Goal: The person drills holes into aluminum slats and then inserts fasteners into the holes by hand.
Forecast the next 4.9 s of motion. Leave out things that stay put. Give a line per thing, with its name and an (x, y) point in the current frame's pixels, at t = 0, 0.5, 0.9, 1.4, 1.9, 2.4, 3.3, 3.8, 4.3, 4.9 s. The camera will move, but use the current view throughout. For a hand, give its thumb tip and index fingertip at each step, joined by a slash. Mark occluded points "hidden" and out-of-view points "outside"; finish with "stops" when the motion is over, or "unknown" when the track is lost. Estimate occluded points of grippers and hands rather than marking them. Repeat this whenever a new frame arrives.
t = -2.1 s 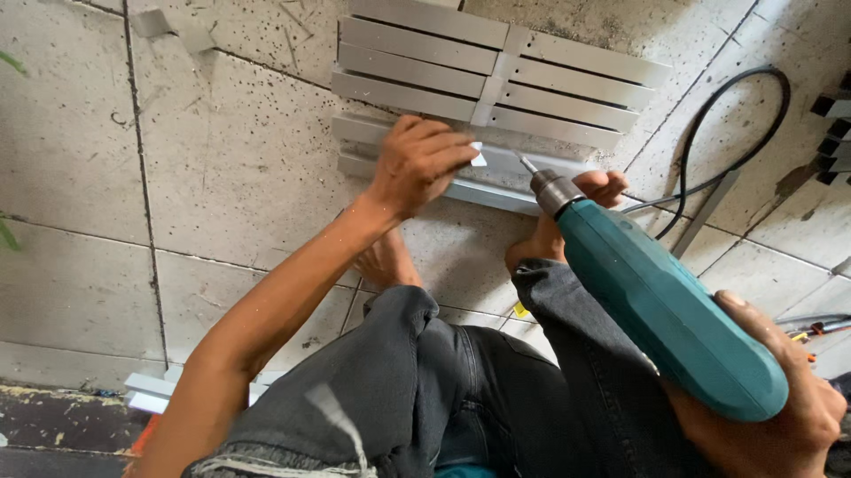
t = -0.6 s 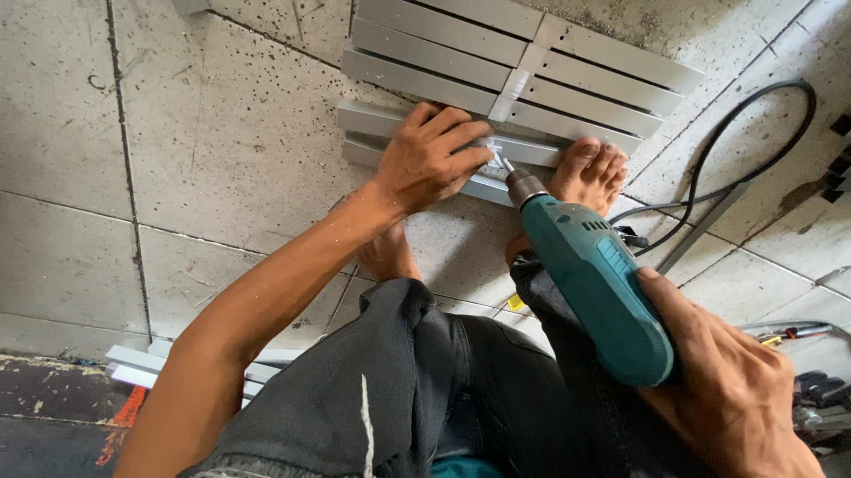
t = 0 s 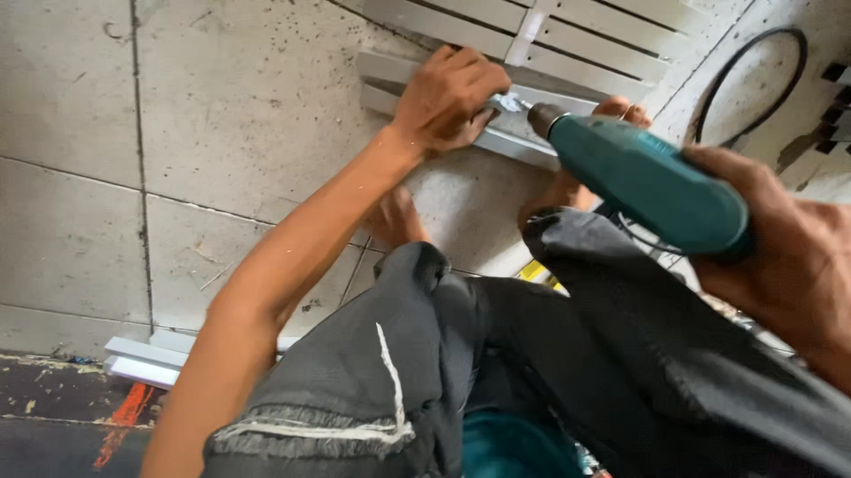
teal electric drill: (638, 179) (610, 193) (599, 177) (601, 131) (602, 129) (595, 140) (613, 265) (624, 265) (634, 264) (701, 236)
aluminum slat: (492, 88) (492, 88) (492, 88) (492, 88) (492, 88) (492, 88) (498, 86) (494, 66) stops
small aluminum angle bracket: (508, 101) (509, 101) (508, 85) (504, 74) stops
small aluminum angle bracket: outside outside outside outside outside outside outside outside (345, 43) (496, 154)
left hand: (485, 101)/(502, 88) (486, 86)/(494, 98) (483, 75)/(500, 77) (496, 58)/(494, 72) (491, 54)/(493, 70) (497, 51)/(495, 69) (480, 97)/(500, 88) (461, 53)/(476, 41) outside (496, 150)/(505, 151)
right hand: (704, 250)/(695, 153) (677, 281)/(658, 171) (673, 192)/(616, 162) (669, 132)/(599, 123) (674, 130)/(601, 120) (675, 154)/(605, 134) (708, 325)/(665, 244) unknown

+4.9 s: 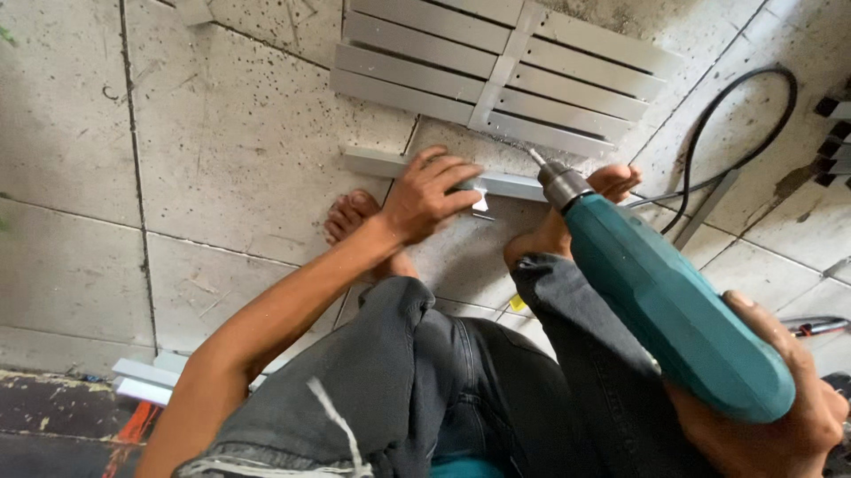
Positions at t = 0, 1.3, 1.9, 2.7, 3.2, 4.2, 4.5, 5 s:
teal electric drill: (665, 299) (562, 251) (534, 234) (574, 237) (553, 260) (507, 150) (507, 157) (509, 165)
aluminum slat: (472, 181) (457, 144) (453, 140) (460, 166) (458, 154) (449, 130) (450, 127) (448, 123)
small aluminum angle bracket: (477, 199) (469, 151) (464, 149) (470, 179) (466, 167) (462, 134) (461, 132) (461, 125)
left hand: (476, 197)/(484, 199) (453, 153)/(467, 151) (448, 151)/(462, 149) (463, 173)/(468, 166) (447, 164)/(466, 161) (446, 142)/(461, 143) (445, 143)/(461, 143) (455, 144)/(461, 144)
right hand: (663, 350)/(738, 307) (637, 329)/(632, 252) (596, 322)/(606, 237) (638, 298)/(607, 198) (647, 307)/(597, 242) (593, 229)/(535, 211) (592, 238)/(533, 217) (600, 236)/(539, 218)

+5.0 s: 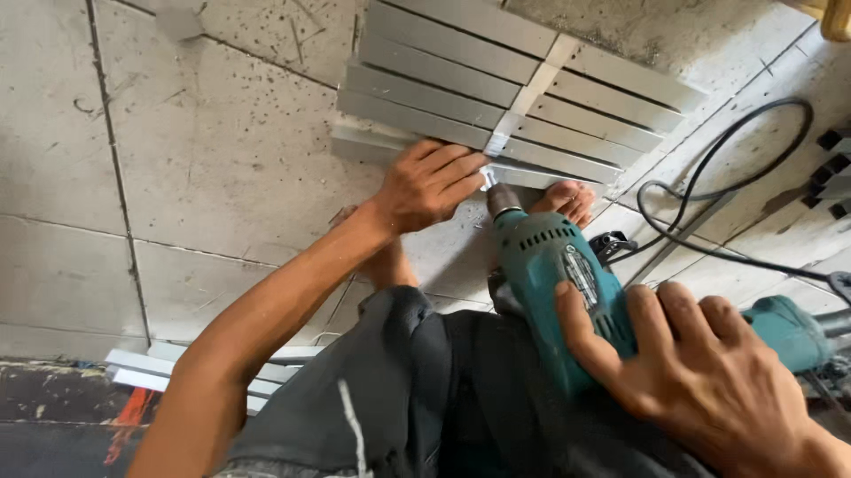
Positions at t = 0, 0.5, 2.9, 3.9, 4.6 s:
teal electric drill: (561, 285) (718, 445) (724, 251) stops
black rivet gun with yellow grips: (606, 247) (606, 247) (620, 358) (645, 315) (622, 295)
aluminum slat: (472, 166) (491, 181) (499, 206) stops
small aluminum angle bracket: (488, 175) (515, 205) (522, 243) (522, 243) hidden
blind rivet: hidden hidden hidden (679, 303) (602, 217)
left hand: (477, 185)/(482, 181) (469, 190)/(490, 193) (624, 212)/(587, 205) (686, 292)/(691, 281) (596, 295)/(605, 268)
right hand: (627, 318)/(569, 296) (582, 368)/(604, 296) (621, 436)/(643, 431) (621, 345)/(629, 346) (582, 322)/(579, 303)

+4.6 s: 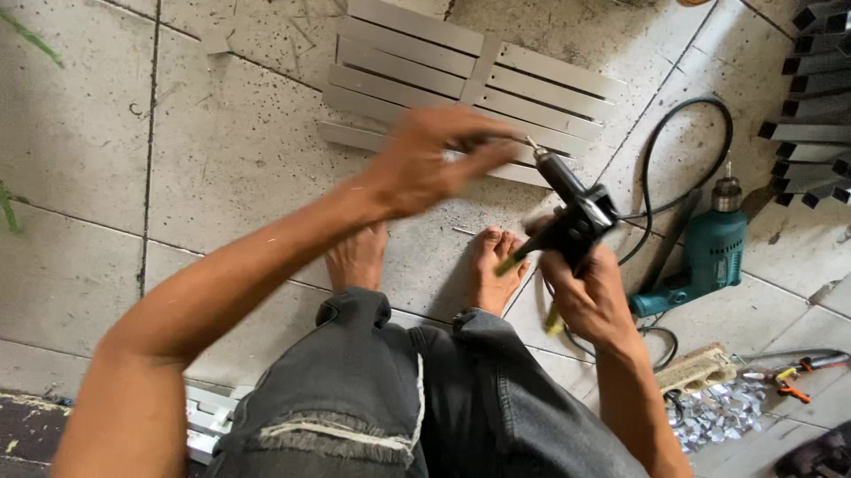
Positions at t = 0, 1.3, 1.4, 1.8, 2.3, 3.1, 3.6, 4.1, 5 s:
black rivet gun with yellow grips: (574, 228) (479, 191) (475, 183) (470, 183) (497, 207) (495, 205) (496, 213) (497, 215) outside
left hand: (510, 159)/(516, 139) (429, 150)/(427, 161) (429, 149)/(426, 161) (460, 206)/(466, 211) (476, 161)/(497, 186) (482, 159)/(502, 199) (473, 163)/(503, 203) (475, 163)/(500, 166) (426, 65)/(432, 60)
right hand: (537, 249)/(533, 234) (465, 220)/(491, 205) (466, 214)/(490, 197) (462, 211)/(490, 138) (493, 264)/(506, 269) (494, 276)/(519, 280) (492, 266)/(511, 264) (485, 272)/(500, 264) outside

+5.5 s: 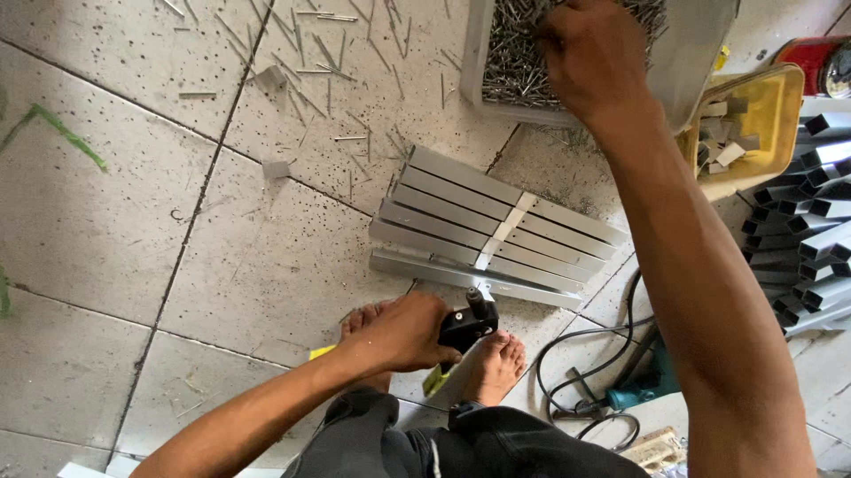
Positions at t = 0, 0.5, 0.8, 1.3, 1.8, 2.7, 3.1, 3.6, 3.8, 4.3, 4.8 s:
black rivet gun with yellow grips: (459, 328) (488, 318) (497, 342) (576, 379) (535, 333) (546, 337) (531, 329) (520, 316) (520, 326) stops
blind rivet: hidden (546, 330) (557, 366) (526, 315) (507, 283) (517, 283) hidden hidden hidden hidden hidden
left hand: (452, 357)/(442, 340) (474, 350)/(467, 323) (491, 375)/(479, 342) (570, 374)/(555, 333) (479, 268)/(485, 266) (475, 283)/(483, 282) (473, 271)/(494, 269) (477, 273)/(490, 260) (504, 324)/(492, 294) (517, 289)/(541, 328) (511, 286)/(537, 324)
right hand: (542, 37)/(538, 31) (568, 331)/(574, 327) (563, 373)/(565, 364) (532, 401)/(535, 350) (522, 358)/(536, 343) (532, 357)/(545, 350) (520, 349)/(535, 337) (507, 345)/(525, 320) (510, 351)/(536, 303) (508, 390)/(527, 371) (520, 402)/(538, 383)

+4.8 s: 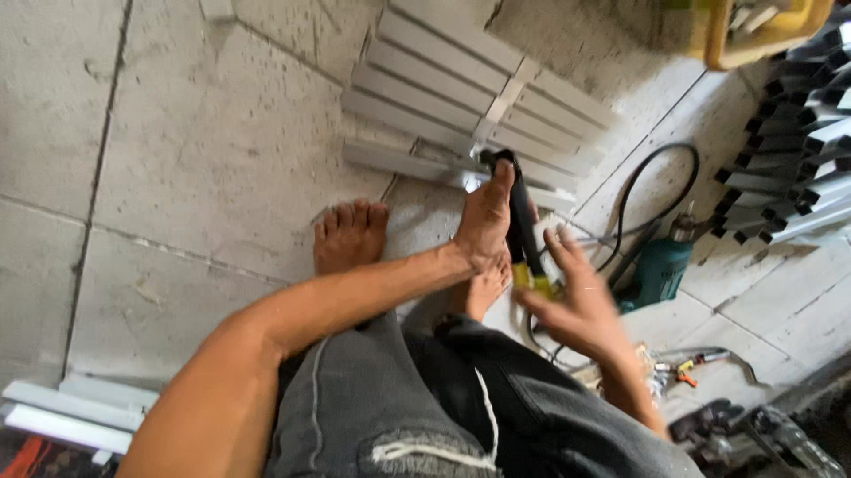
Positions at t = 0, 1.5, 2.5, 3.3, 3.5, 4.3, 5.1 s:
black rivet gun with yellow grips: (519, 212) (517, 210) (547, 202) (459, 232) (460, 225) (478, 240) (558, 207)
blind rivet: hidden hidden hidden hidden outside (547, 230) (535, 146)
left hand: (506, 163)/(532, 210) (511, 158)/(535, 205) (592, 201)/(579, 228) (448, 258)/(443, 245) (444, 252)/(438, 243) (468, 270)/(454, 236) (495, 139)/(492, 119)
right hand: (511, 290)/(529, 276) (506, 265)/(519, 272) (499, 284)/(505, 291) outside outside (550, 238)/(551, 230) (533, 233)/(552, 224)

